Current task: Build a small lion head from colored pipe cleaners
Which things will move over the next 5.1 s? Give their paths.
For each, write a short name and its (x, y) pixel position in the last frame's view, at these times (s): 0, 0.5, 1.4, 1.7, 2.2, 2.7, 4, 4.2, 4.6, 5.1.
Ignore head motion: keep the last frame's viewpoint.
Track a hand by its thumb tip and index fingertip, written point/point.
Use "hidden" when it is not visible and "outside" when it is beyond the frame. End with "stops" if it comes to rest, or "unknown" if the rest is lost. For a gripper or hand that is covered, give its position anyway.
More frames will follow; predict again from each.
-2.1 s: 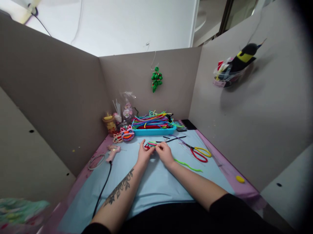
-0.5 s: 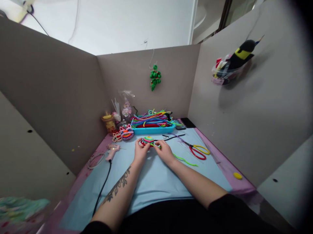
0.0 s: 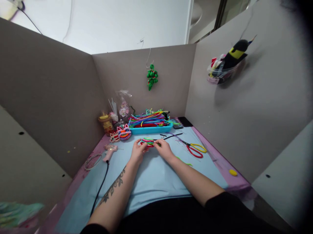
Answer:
striped woven pipe cleaner lion head: (148, 142) (149, 143) (150, 151) (147, 143) (148, 142) (150, 145) (152, 146) stops
lime green pipe cleaner: (179, 159) (186, 162) (175, 149) (133, 127) (128, 131) (124, 139) (126, 148) (128, 146) (127, 146) (126, 144)
left hand: (147, 143)/(142, 140) (148, 143)/(143, 140) (153, 158)/(153, 142) (150, 148)/(145, 137) (150, 145)/(147, 137) (148, 144)/(149, 144) (150, 146)/(151, 145) (150, 146)/(150, 148) (150, 146)/(150, 147) (150, 147)/(149, 149)

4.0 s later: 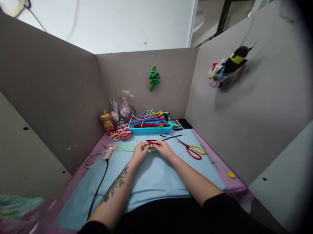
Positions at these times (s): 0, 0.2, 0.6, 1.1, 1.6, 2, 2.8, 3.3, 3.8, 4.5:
striped woven pipe cleaner lion head: (152, 146) (152, 148) (152, 147) (152, 147) (151, 148) (151, 146) (152, 143) (151, 146) (149, 144) (155, 155)
lime green pipe cleaner: (126, 147) (128, 145) (127, 145) (126, 144) (128, 144) (126, 145) (127, 144) (134, 140) (135, 140) (161, 134)
left hand: (149, 146)/(150, 145) (150, 146)/(150, 148) (150, 146)/(149, 147) (150, 147)/(148, 149) (150, 147)/(150, 148) (148, 145)/(148, 145) (149, 146)/(148, 142) (146, 142)/(149, 140) (149, 143)/(147, 137) (158, 159)/(160, 148)
right hand: (152, 145)/(152, 146) (153, 145)/(153, 146) (151, 148)/(150, 147) (151, 148)/(151, 149) (152, 147)/(152, 145) (154, 147)/(154, 140) (155, 144)/(158, 139) (156, 145)/(157, 140) (153, 151)/(155, 146) (159, 142)/(156, 133)

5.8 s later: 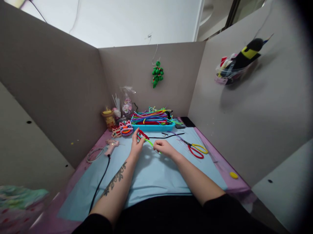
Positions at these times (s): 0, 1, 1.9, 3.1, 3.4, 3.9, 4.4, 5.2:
striped woven pipe cleaner lion head: (142, 136) (150, 142) (157, 151) (150, 140) (150, 143) (151, 145) (151, 147) (153, 145)
lime green pipe cleaner: (152, 145) (153, 144) (156, 156) (149, 135) (143, 138) (141, 139) (139, 138) (150, 138)
left hand: (144, 137)/(139, 129) (154, 146)/(153, 137) (158, 152)/(158, 145) (149, 138)/(148, 136) (143, 136)/(143, 136) (144, 136)/(143, 138) (143, 136)/(142, 137) (151, 146)/(154, 146)
right hand: (154, 147)/(154, 150) (153, 141)/(154, 141) (157, 138)/(159, 142) (154, 140)/(153, 140) (154, 142)/(154, 143) (152, 145)/(152, 142) (157, 141)/(151, 143) (153, 145)/(152, 145)

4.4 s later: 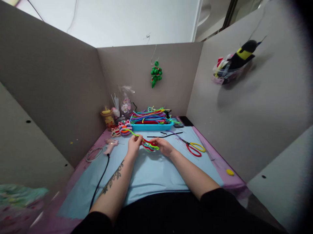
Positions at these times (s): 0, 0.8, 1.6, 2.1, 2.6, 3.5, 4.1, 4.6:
striped woven pipe cleaner lion head: (150, 146) (152, 144) (148, 141) (140, 139) (147, 142) stops
lime green pipe cleaner: (138, 137) (149, 137) (150, 142) (155, 142) (163, 132) (162, 129) (158, 139) (167, 152)
left hand: (142, 136)/(141, 136) (150, 145)/(153, 145) (149, 138)/(147, 134) (138, 133)/(135, 132) (149, 138)/(148, 135) (148, 138)/(149, 138) (147, 141)/(145, 137) (142, 143)/(144, 136)
right hand: (155, 140)/(150, 142) (152, 143)/(151, 144) (152, 140)/(151, 141) (156, 139)/(156, 143) (160, 135)/(159, 133) (165, 131)/(162, 128) (159, 137)/(159, 136) (166, 149)/(168, 150)

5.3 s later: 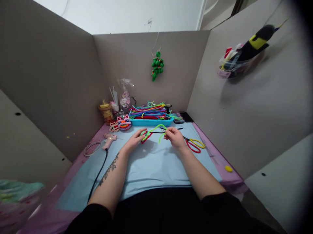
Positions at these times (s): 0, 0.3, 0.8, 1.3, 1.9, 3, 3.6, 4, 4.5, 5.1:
striped woven pipe cleaner lion head: (146, 136) (150, 139) (150, 138) (150, 136) (150, 136) (151, 140) (151, 141) (151, 145) (153, 145) (153, 140)
lime green pipe cleaner: (161, 126) (160, 126) (158, 127) (154, 131) (151, 137) (158, 146) (159, 148) (161, 149) (161, 151) (159, 146)
left hand: (145, 135)/(147, 129) (149, 137)/(151, 132) (148, 137)/(150, 130) (149, 137)/(150, 129) (147, 134)/(147, 127) (152, 143)/(149, 139) (152, 143)/(150, 139) (153, 145)/(150, 139) (153, 143)/(154, 142) (151, 140)/(152, 142)
right hand: (166, 130)/(166, 132) (163, 131)/(164, 131) (161, 132)/(161, 132) (157, 133)/(159, 136) (154, 136)/(155, 137) (161, 134)/(158, 134) (160, 136)/(160, 136) (160, 138)/(161, 136) (162, 136)/(162, 135) (163, 135)/(164, 133)

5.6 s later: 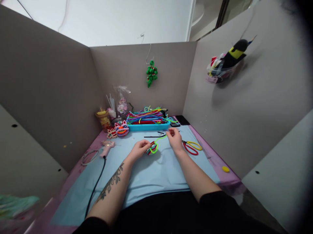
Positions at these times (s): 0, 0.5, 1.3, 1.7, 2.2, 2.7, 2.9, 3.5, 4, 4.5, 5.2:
lime green pipe cleaner: (158, 139) (154, 138) (156, 142) (161, 137) (162, 131) (163, 132) (165, 134) (165, 135) (163, 130) (152, 129) (151, 130)
left hand: (151, 144)/(150, 147) (149, 142)/(147, 144) (146, 140)/(146, 143) (148, 141)/(147, 144) (149, 142)/(148, 145) (152, 145)/(150, 145) (150, 143)/(148, 145) stops
right hand: (168, 132)/(169, 129) (152, 147)/(151, 146) (155, 144)/(155, 146) (166, 131)/(166, 128) (153, 144)/(151, 145) (151, 145)/(150, 146) (156, 140)/(154, 138) (156, 141)/(154, 141) (159, 139)/(156, 137) (155, 144)/(153, 145) (151, 145)/(153, 146)

